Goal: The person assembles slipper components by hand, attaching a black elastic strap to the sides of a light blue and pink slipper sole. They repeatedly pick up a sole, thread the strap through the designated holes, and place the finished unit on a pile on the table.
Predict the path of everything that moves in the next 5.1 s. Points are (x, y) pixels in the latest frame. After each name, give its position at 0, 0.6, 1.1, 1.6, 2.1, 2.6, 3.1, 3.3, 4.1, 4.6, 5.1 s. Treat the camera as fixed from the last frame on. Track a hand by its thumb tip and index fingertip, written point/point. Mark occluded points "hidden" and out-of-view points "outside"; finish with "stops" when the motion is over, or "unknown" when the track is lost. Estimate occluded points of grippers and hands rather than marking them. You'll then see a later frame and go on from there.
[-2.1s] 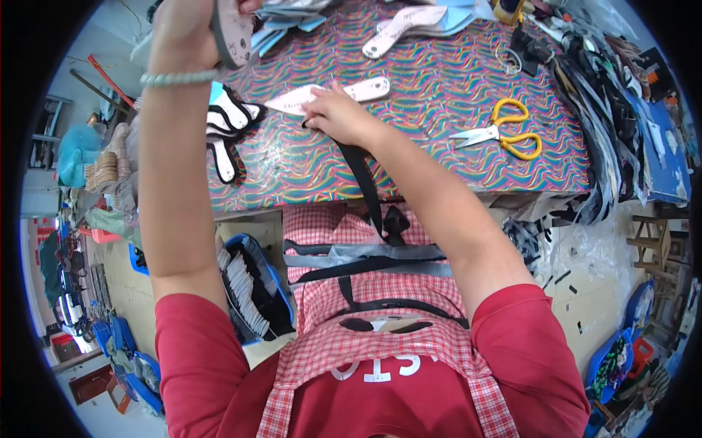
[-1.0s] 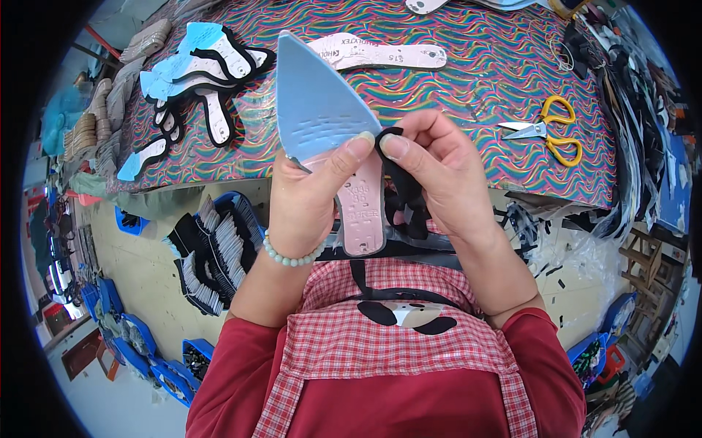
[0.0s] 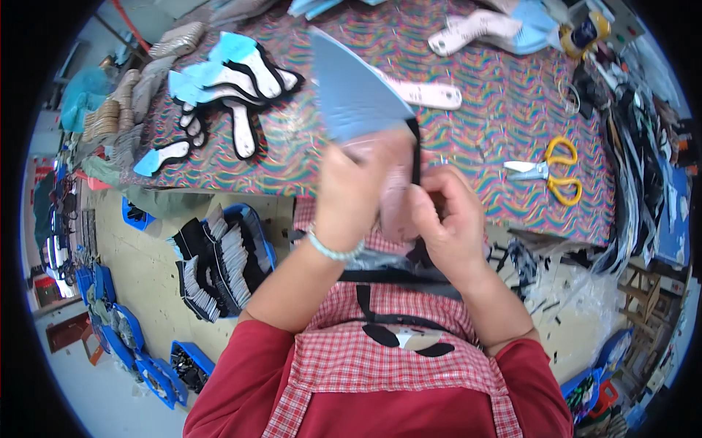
pink and blue pointed sole: (373, 137) (351, 159) (289, 161) (414, 203) (391, 208) (380, 199) (358, 182) (381, 197) (338, 149) (371, 173) (366, 161)
black fabric strap: (416, 153) (407, 225) (392, 195) (434, 189) (430, 176) (399, 205) (402, 210) (404, 166) (413, 132) (430, 155) (424, 164)
yellow-handled scissors: (546, 171) (546, 171) (546, 171) (546, 171) (546, 171) (546, 171) (546, 171) (546, 171) (559, 187) (479, 267) (525, 207)
left hand: (396, 140)/(392, 120) (397, 166)/(420, 191) (278, 123)/(318, 130) (386, 205)/(393, 177) (405, 197)/(413, 164) (381, 152)/(409, 158) (382, 180)/(393, 183) (408, 193)/(416, 185) (329, 120)/(358, 117) (378, 146)/(403, 145) (386, 151)/(404, 154)
right hand: (412, 194)/(420, 189) (436, 182)/(438, 140) (395, 229)/(408, 186) (450, 214)/(443, 180) (439, 205)/(438, 193) (405, 229)/(416, 219) (422, 229)/(412, 222) (415, 225)/(411, 216) (564, 209)/(570, 175) (457, 292)/(467, 234) (516, 222)/(541, 186)

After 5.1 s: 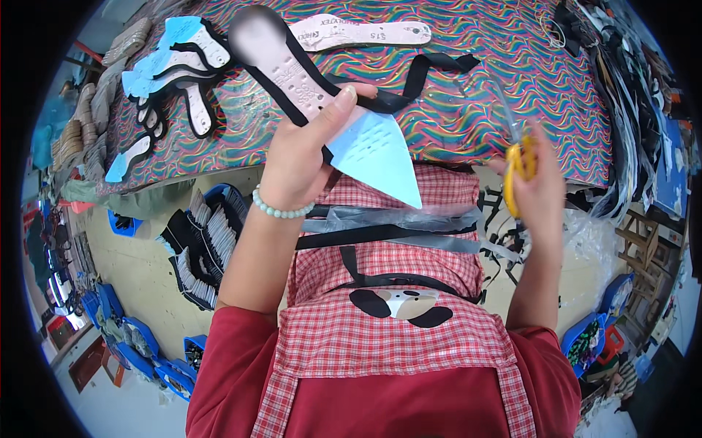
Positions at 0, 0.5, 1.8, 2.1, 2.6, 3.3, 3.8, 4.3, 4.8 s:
pink and blue pointed sole: (324, 109) (350, 126) (198, 36) stops
pink and blue pointed sole: (351, 33) (351, 33) (351, 33) (351, 33) (356, 34) (382, 96) (311, 164) (390, 192) (293, 126)
black fabric strap: (393, 103) (421, 84) (320, 210) (512, 149) (570, 138) (512, 172) (386, 132) (458, 129) (465, 169)
yellow-handled scissors: (518, 145) (553, 120) stops
left hand: (345, 94)/(369, 96) (396, 141)/(409, 125) (401, 20)/(416, 14) (469, 201)/(475, 202) (373, 27)/(377, 6) (345, 95)/(351, 53) (289, 126)/(289, 83) (396, 214)/(387, 169) (314, 131)/(323, 110)
right hand: (509, 162)/(532, 122) (413, 167)/(407, 165) (338, 215)/(310, 199) (598, 57)/(592, 44) (603, 107)/(582, 84) (537, 120)/(516, 104) (330, 67)/(324, 64) (473, 93)/(460, 82) (470, 145)/(453, 122)

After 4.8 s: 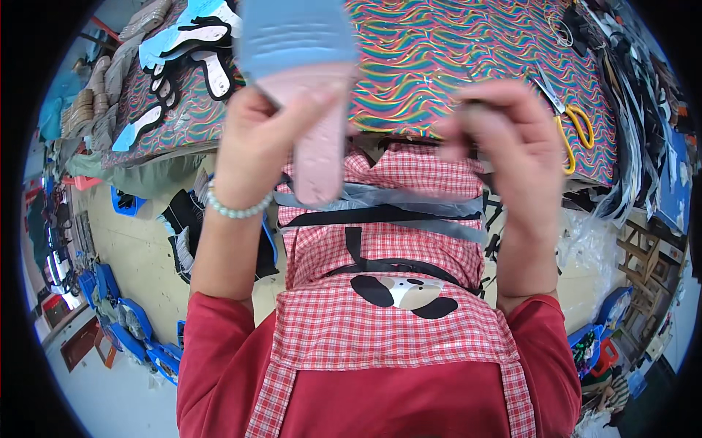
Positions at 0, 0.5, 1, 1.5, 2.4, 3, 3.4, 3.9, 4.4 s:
pink and blue pointed sole: (307, 82) (334, 107) (339, 109) (305, 82) (269, 125) (333, 78) (372, 83) (284, 80) (283, 100)
black fabric strap: (469, 126) (399, 121) (392, 114) (372, 88) (380, 114) (382, 106) (403, 144) (375, 135) (394, 109)
left hand: (326, 94)/(335, 78) (343, 84)/(346, 58) (353, 86)/(354, 68) (287, 35)/(345, 5) (257, 97)/(338, 60) (337, 30)/(365, 31) (385, 85)/(404, 92) (329, 64)/(370, 81) (276, 51)/(314, 47)
right hand: (474, 108)/(458, 88) (382, 85)/(382, 77) (383, 83)/(391, 75) (375, 77)/(347, 75) (407, 116)/(402, 96) (378, 146)/(390, 142) (415, 79)/(409, 74) (414, 113)/(413, 70) (376, 150)/(386, 119)

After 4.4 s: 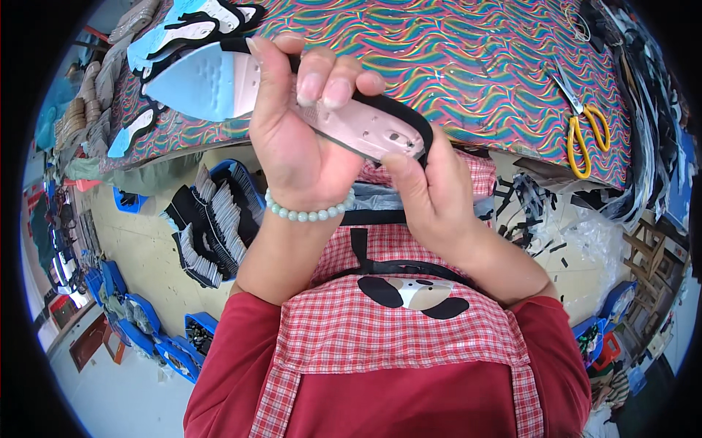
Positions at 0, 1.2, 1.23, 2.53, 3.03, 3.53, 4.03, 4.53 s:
pink and blue pointed sole: (280, 96) (381, 122) (376, 124) (392, 131) (365, 106) (374, 115) (376, 136) (367, 112)
black fabric strap: (406, 113) (411, 115) (407, 117) (409, 100) (389, 89) (398, 89) (400, 116) (390, 83)
yellow-handled scissors: (579, 111) (579, 111) (579, 111) (579, 111) (583, 115) (586, 127) (537, 115) (462, 183)
left hand: (265, 48)/(310, 42) (410, 80)/(420, 74) (401, 77)/(417, 74) (424, 126)/(431, 132) (374, 89)/(405, 86) (376, 88)/(405, 77) (381, 117)/(415, 111) (376, 85)/(420, 81)
right hand: (385, 158)/(395, 120) (421, 131)/(431, 117) (421, 137)/(432, 124) (428, 173)/(422, 171) (581, 141)/(589, 120) (584, 147)/(588, 125) (468, 158)/(503, 90) (431, 225)/(450, 137)

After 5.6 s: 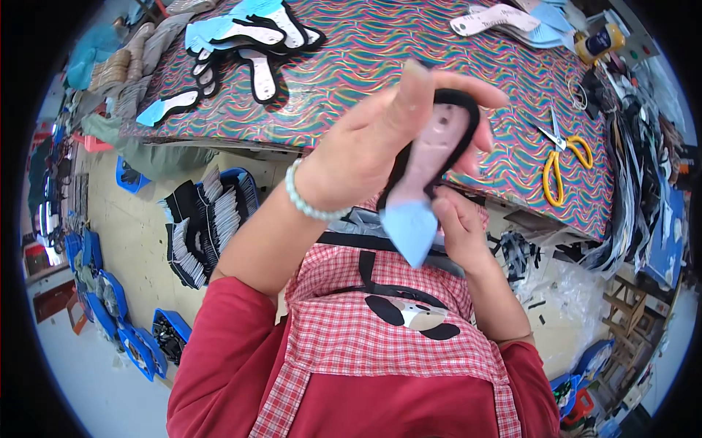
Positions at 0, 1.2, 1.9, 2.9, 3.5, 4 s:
long black fabric strap: hidden hidden (319, 188) (297, 204) (333, 193) (340, 171)
left hand: (404, 53)/(491, 96) (258, 196)/(258, 191) (239, 177)/(274, 164) (241, 178)/(302, 138) (298, 193)/(317, 189) (293, 195)/(304, 188)
right hand: (431, 208)/(425, 224) (524, 249)/(526, 236) (329, 219)/(331, 205) (312, 216)/(319, 205) (335, 178)/(339, 171) (404, 141)/(401, 136)

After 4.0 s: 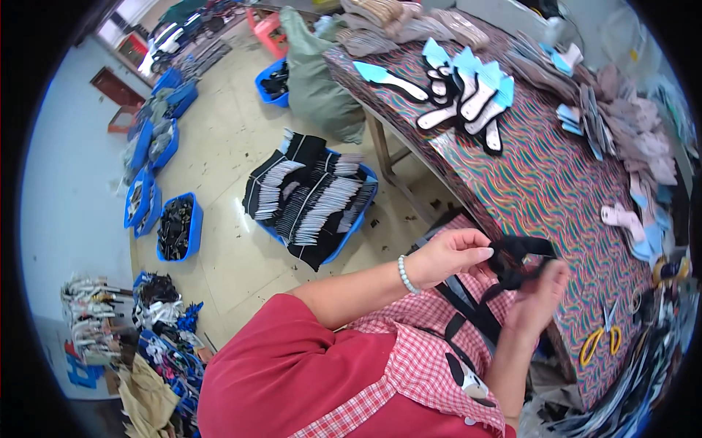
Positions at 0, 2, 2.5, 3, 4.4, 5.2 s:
long black fabric strap: (516, 254) (506, 370) (420, 364) (344, 264) (548, 307) (527, 268)
white paper sheet: hidden hidden hidden hidden (597, 249) (643, 241)
right hand: (555, 265)/(554, 261) outside outside outside (598, 217)/(615, 213) (660, 260)/(661, 262)

